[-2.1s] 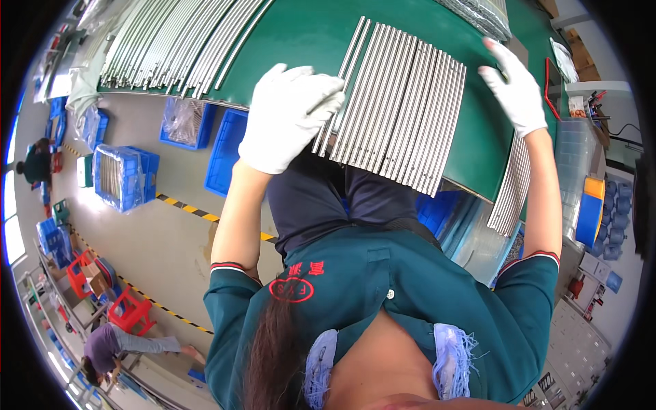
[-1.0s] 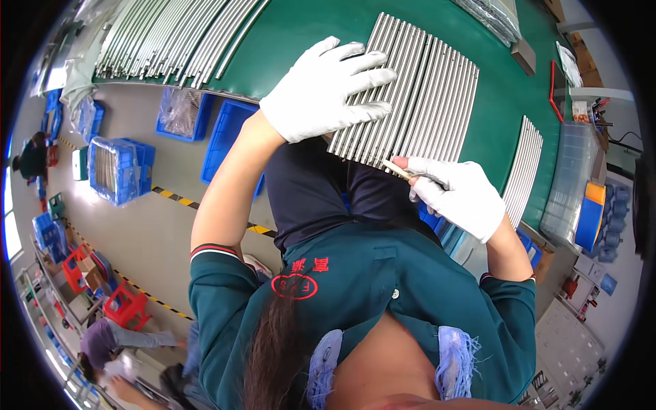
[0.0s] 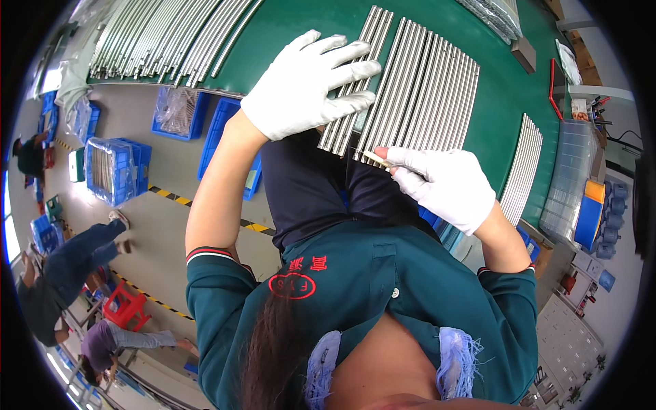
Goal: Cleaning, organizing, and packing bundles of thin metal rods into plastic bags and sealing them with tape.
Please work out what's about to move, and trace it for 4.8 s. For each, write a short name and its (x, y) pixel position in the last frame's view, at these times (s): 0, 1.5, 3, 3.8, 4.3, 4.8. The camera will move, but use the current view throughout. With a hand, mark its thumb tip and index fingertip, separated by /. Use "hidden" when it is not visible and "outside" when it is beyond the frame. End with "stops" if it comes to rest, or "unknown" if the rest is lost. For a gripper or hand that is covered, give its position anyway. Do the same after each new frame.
first bunch of thin metal rods: (406, 96) (402, 100) (416, 103) (443, 111) (459, 121) (474, 140)
cream utility knife: (385, 162) (380, 175) (490, 55) stops
left hand: (362, 104)/(376, 69) (360, 103)/(376, 71) (374, 88)/(381, 46) (390, 99)/(400, 56) (415, 111)/(423, 69) (388, 99)/(398, 69)
right hand: (399, 172)/(387, 154) (394, 187)/(386, 166) (423, 90)/(421, 42) (410, 112)/(408, 62) (430, 123)/(430, 76) (505, 162)/(516, 134)

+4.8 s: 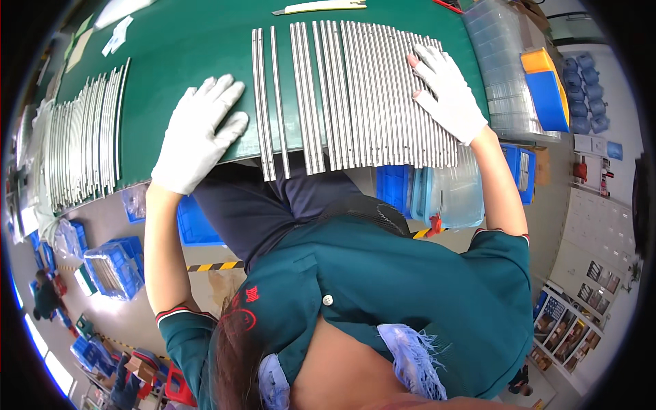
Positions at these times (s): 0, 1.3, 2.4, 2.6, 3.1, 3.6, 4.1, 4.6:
first bunch of thin metal rods: (338, 97) (351, 91) (363, 91) stops
second bunch of thin metal rods: (100, 135) (100, 135) (112, 125) (112, 130) (149, 112) (188, 101) (218, 109) (221, 122)
left hand: (243, 115)/(239, 83) (301, 137)/(307, 100) (112, 115)/(91, 118) (125, 109)/(95, 119) (138, 102)/(107, 105) (160, 99)/(147, 95) (194, 106)/(176, 106) (266, 204)/(228, 154)
right hand: (416, 92)/(411, 57) (428, 115)/(423, 78) (309, 22)/(300, 0) (253, 75)/(231, 43) unknown

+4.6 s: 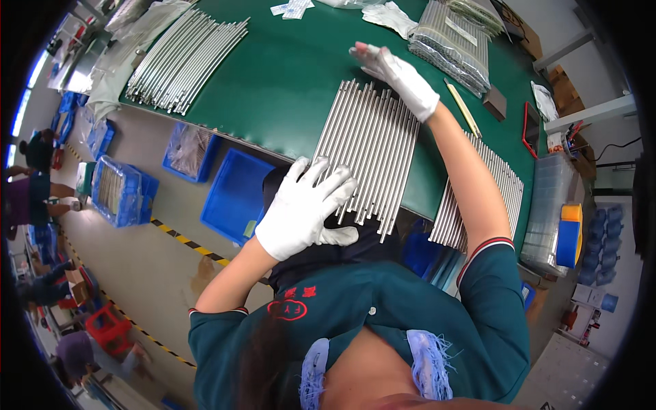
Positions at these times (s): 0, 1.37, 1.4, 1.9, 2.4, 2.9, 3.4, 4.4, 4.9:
second bunch of thin metal rods: (367, 152) (359, 152) (358, 152) (353, 150) (349, 148) (350, 151) (342, 150) (366, 155) (387, 170)
left hand: (352, 233)/(351, 178) (322, 232)/(329, 241) (329, 236)/(336, 241) (364, 242)/(371, 237) (328, 226)/(338, 223) (306, 220)/(317, 217) (305, 218)/(315, 218) (324, 171)/(347, 147) (404, 225)/(428, 211)
right hand: (379, 53)/(358, 49) (343, 177)/(322, 133) (338, 173)/(317, 132) unknown

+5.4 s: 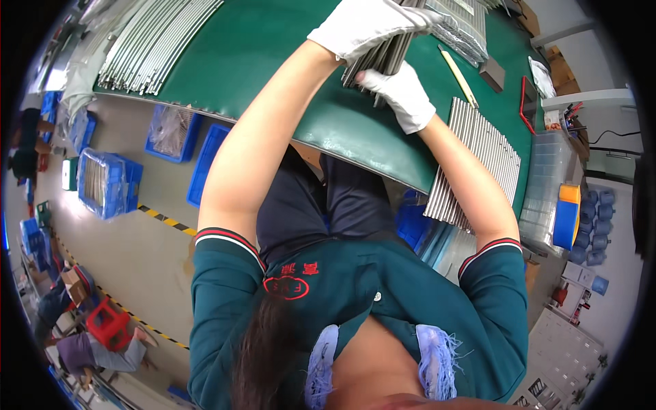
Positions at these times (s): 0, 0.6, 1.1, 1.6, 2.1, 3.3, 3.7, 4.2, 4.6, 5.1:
second bunch of thin metal rods: (384, 43) (380, 55) (354, 105) (335, 104) (353, 110) (363, 110) (355, 113) (350, 109) (343, 113) (345, 112)
left hand: (440, 13)/(424, 5) (412, 65)/(400, 34) (381, 91)/(388, 50) (303, 72)/(293, 40) (311, 65)/(298, 60) (339, 193)/(346, 130) (374, 206)/(388, 151) (390, 215)/(403, 178) (313, 204)/(325, 206) (353, 204)/(363, 205)
right hand: (353, 77)/(354, 58) (339, 108)/(338, 96) (351, 129)/(359, 153) (337, 126)/(331, 82) (383, 151)/(374, 105) outside (422, 11)/(375, 20) (360, 80)/(355, 37) (318, 118)/(300, 81) (319, 119)/(302, 83)

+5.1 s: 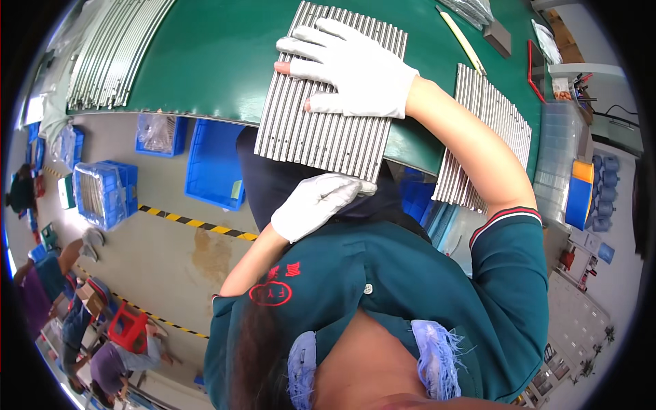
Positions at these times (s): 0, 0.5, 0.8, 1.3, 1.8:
left hand: (352, 189)/(363, 188) (315, 173)/(330, 177) (285, 166)/(308, 171) (260, 155)/(297, 170) (263, 152)/(294, 168)
right hand: (304, 101)/(279, 62) (291, 98)/(267, 59) (301, 100)/(275, 60) (316, 101)/(290, 60) (307, 99)/(281, 58)

